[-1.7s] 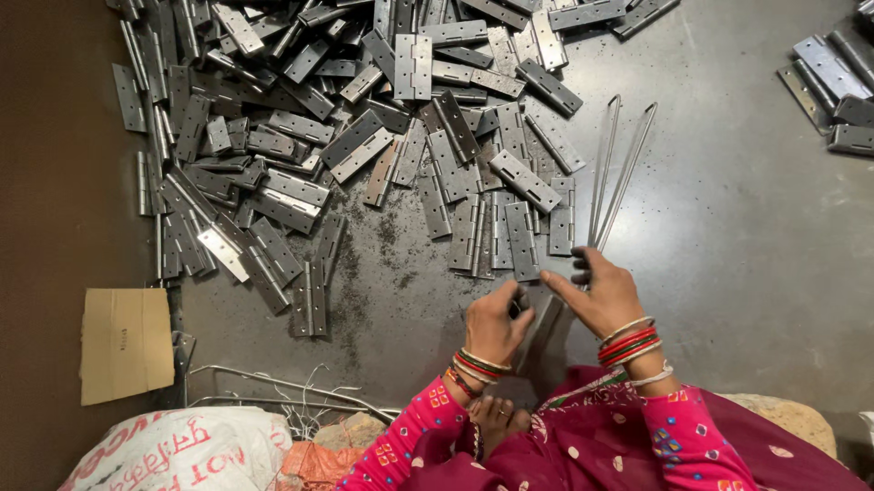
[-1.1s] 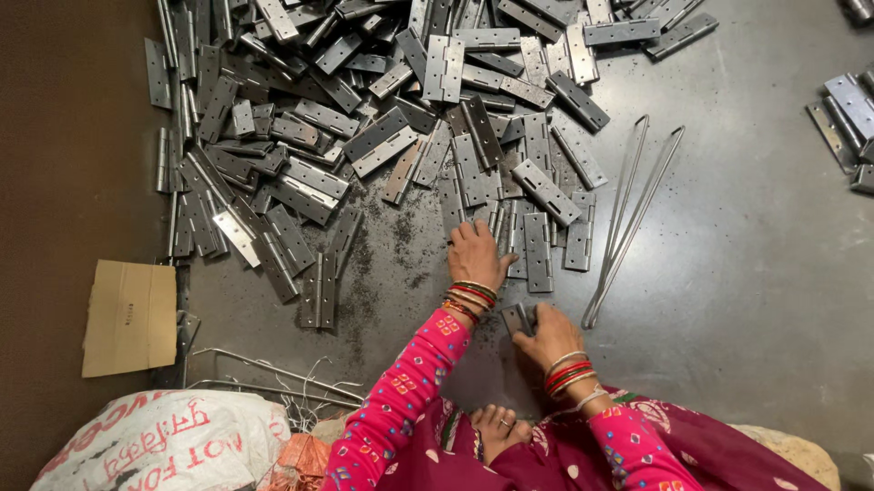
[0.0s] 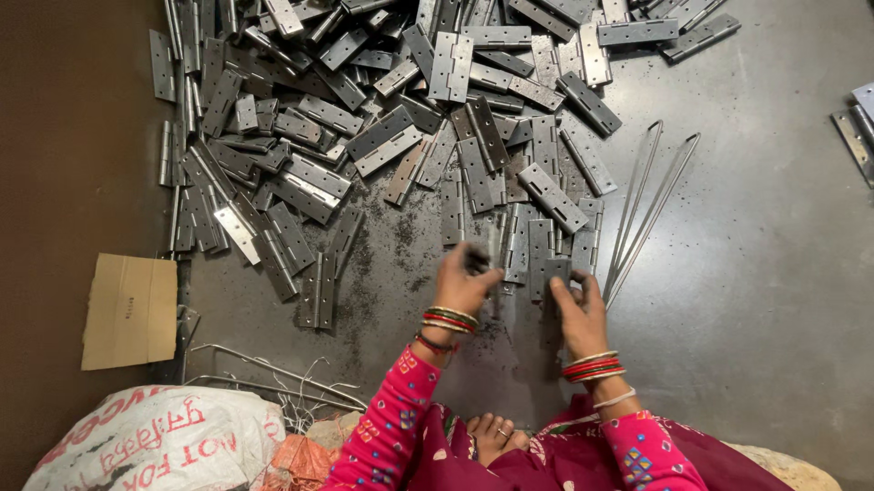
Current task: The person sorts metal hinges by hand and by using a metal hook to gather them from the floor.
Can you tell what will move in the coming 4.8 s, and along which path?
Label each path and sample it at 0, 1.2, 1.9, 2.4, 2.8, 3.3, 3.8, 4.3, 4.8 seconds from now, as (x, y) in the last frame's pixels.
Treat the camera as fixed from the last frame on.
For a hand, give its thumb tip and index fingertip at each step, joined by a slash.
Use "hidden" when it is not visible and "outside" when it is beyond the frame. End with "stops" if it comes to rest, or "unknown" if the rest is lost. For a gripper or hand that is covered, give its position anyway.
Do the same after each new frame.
bunch of steel hinges: (557, 284) (555, 316) (556, 318) (557, 319) (553, 318) stops
steel hinge: (477, 259) (469, 260) (448, 278) (557, 319) (553, 318) (552, 319) (551, 317) (551, 321) hidden
steel hinge: (452, 211) (452, 211) (452, 211) (453, 198) (450, 212) (419, 258) (407, 256) (456, 276) (550, 316)
left hand: (500, 269)/(486, 258) (465, 269)/(459, 264) (461, 249)/(452, 247) (478, 227)/(449, 212) (453, 237)/(430, 217) (427, 257)/(419, 243) (394, 239)/(396, 234) (454, 257)/(463, 244) (518, 258)/(505, 241)
right hand: (559, 284)/(564, 277) (537, 295)/(549, 288) (539, 294)/(550, 290) (543, 292)/(547, 293) (537, 294)/(545, 292) (535, 296)/(543, 293) (534, 296)/(542, 293) (531, 297)/(541, 295) (543, 296)/(547, 288)

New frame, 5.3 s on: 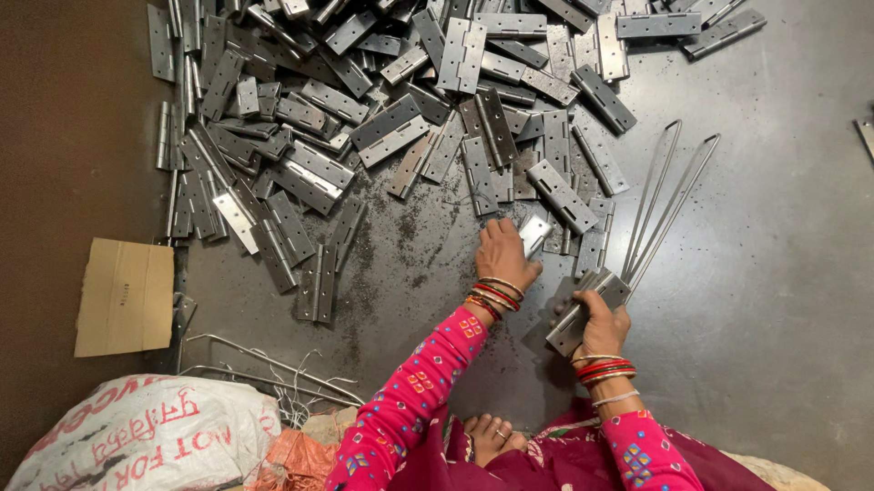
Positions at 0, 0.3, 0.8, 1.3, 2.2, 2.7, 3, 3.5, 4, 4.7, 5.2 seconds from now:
bunch of steel hinges: (587, 312) (584, 311) (576, 310) (576, 309) (576, 311) (574, 307) stops
dark steel hinge: (496, 128) (496, 128) (496, 128) (496, 116) (498, 110) (498, 110) (498, 110) (498, 110) (515, 115) (506, 157) (518, 125)
left hand: (537, 263)/(508, 228) (533, 259)/(514, 224) (500, 194)/(475, 172) (529, 137)/(484, 125) (545, 298)/(544, 293) (568, 198)/(594, 179) (539, 201)/(529, 191) (486, 194)/(473, 175) (504, 112)/(518, 77) (517, 183)/(484, 161) (535, 154)/(491, 127)
right hand: (583, 291)/(588, 288) (582, 283)/(587, 282) (576, 282)/(564, 283) (576, 279)/(564, 283) (584, 282)/(572, 277) (569, 289)/(565, 284) (568, 288)/(565, 282) (565, 288)/(563, 281) stops

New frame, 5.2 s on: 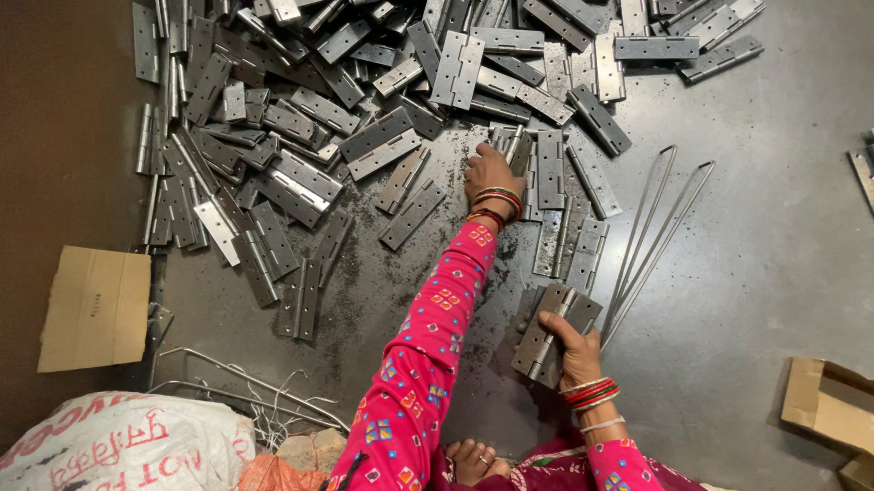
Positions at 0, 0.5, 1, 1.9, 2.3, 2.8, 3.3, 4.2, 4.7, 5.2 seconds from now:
bunch of steel hinges: (556, 334) (555, 336) (556, 338) (553, 335) (539, 329) (523, 319) (542, 367) (553, 366) (539, 312) (534, 329)
dark steel hinge: (509, 150) (518, 167) (514, 162) (490, 292) hidden hidden hidden hidden hidden hidden
left hand: (526, 179)/(483, 149) (512, 193)/(486, 165) (501, 187)/(479, 149) (502, 298)/(500, 262) (512, 361)/(482, 282) (505, 335)/(501, 292) (524, 375)/(513, 303) (533, 374)/(534, 302) (525, 332)/(527, 290) (533, 353)/(535, 283)
right hand: (547, 317)/(548, 307) (546, 317)/(548, 309) (547, 318)/(548, 308) (544, 315)/(548, 305) (516, 363)/(554, 311) (504, 342)/(525, 304) (505, 388)/(556, 327) (517, 393)/(559, 329) (519, 330)/(547, 291) (515, 344)/(557, 289)

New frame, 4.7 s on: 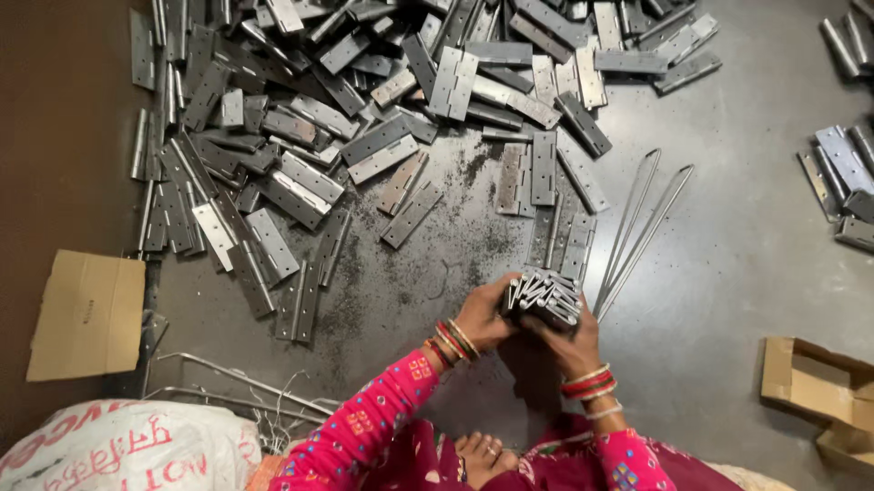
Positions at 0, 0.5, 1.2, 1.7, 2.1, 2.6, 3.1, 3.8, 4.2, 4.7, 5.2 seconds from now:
bunch of steel hinges: (542, 299) (542, 310) (560, 323) (533, 296) (521, 322) outside hidden hidden hidden hidden hidden
steel hinge: (578, 250) (578, 250) (578, 250) (578, 250) (578, 250) (578, 250) (578, 250) (572, 240) (564, 251) (582, 277) (620, 316)
left hand: (530, 317)/(530, 278) (542, 333)/(543, 265) (546, 323)/(550, 273) (512, 308)/(523, 269) (513, 317)/(506, 295) outside (541, 249)/(531, 230) (565, 266)/(551, 244) (531, 266)/(527, 249) (557, 292)/(545, 279) (550, 255)/(527, 227)
right hand: (524, 317)/(548, 280) (522, 328)/(561, 273) (528, 341)/(574, 289) (519, 314)/(548, 276) (547, 328)/(510, 307) outside (653, 292)/(685, 269) (569, 316)/(594, 299) (579, 303)/(599, 292) (579, 300)/(595, 282) (602, 294)/(608, 294)

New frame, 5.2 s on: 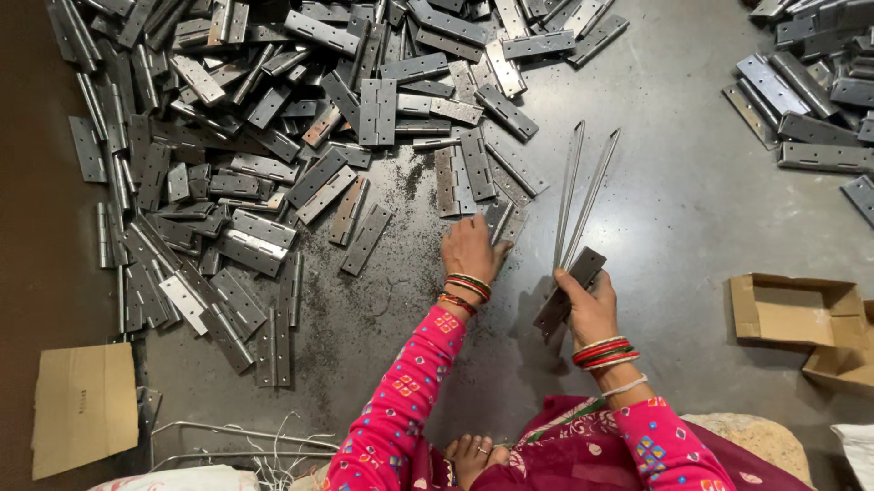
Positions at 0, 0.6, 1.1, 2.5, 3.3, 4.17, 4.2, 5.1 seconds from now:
bunch of steel hinges: (569, 292) (557, 269) (567, 299) (550, 308) (560, 294) (554, 300) (553, 300) (625, 279)
steel hinge: (366, 240) (366, 240) (366, 240) (366, 240) (366, 240) (367, 249) (360, 248) (536, 264)
steel hinge: (569, 292) (551, 266) hidden hidden hidden hidden hidden hidden
steel hinge: (500, 222) (492, 253) (450, 262) (539, 309) hidden hidden hidden hidden
rust-tinted steel hinge: (453, 181) (453, 181) (453, 181) (477, 235) (553, 311) hidden hidden hidden
left hand: (507, 245)/(479, 222) (489, 259)/(486, 252) (466, 251)/(455, 249) (461, 213)/(461, 202) (431, 260)/(419, 242) (355, 246)/(344, 242) (350, 248)/(341, 245) (540, 278)/(527, 269)
right hand: (562, 272)/(571, 270) (545, 280)/(560, 258) (559, 266)/(565, 269) (542, 278)/(544, 277) (561, 272)/(556, 269) (552, 277)/(551, 274) (552, 277)/(551, 274) (613, 259)/(648, 248)

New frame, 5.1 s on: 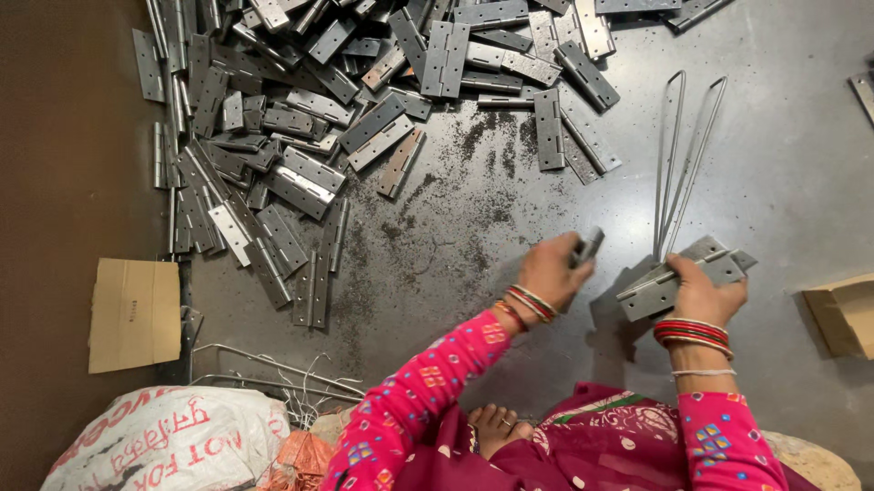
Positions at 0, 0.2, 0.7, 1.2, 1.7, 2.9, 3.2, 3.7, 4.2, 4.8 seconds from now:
bunch of steel hinges: (683, 278) (701, 277) (682, 266) (681, 267) (648, 277) (531, 318) (537, 313) (517, 317) stops
steel hinge: (587, 248) (623, 253) (431, 238) (426, 250) (485, 328) hidden hidden hidden hidden hidden
steel hinge: (310, 288) (310, 288) (310, 288) (310, 288) (310, 288) (316, 276) (318, 273) (507, 312) stops
steel hinge: (335, 235) (335, 235) (335, 235) (335, 235) (335, 235) (335, 235) (335, 235) (335, 235) (336, 215) (335, 216)
left hand: (590, 263)/(578, 252) (625, 264)/(611, 249) (440, 249)/(426, 241) (445, 267)/(432, 255) (486, 342)/(480, 320) (351, 279)/(321, 269) (308, 269)/(308, 268) (476, 292)/(473, 284) (352, 228)/(324, 226) (349, 228)/(319, 226)
right hand: (674, 255)/(715, 249) (694, 251)/(741, 254) (678, 235)/(704, 231) (679, 241)/(698, 238) (645, 250)/(646, 247) (520, 295)/(521, 291) (528, 291)/(528, 291) (511, 298)/(511, 288) stops

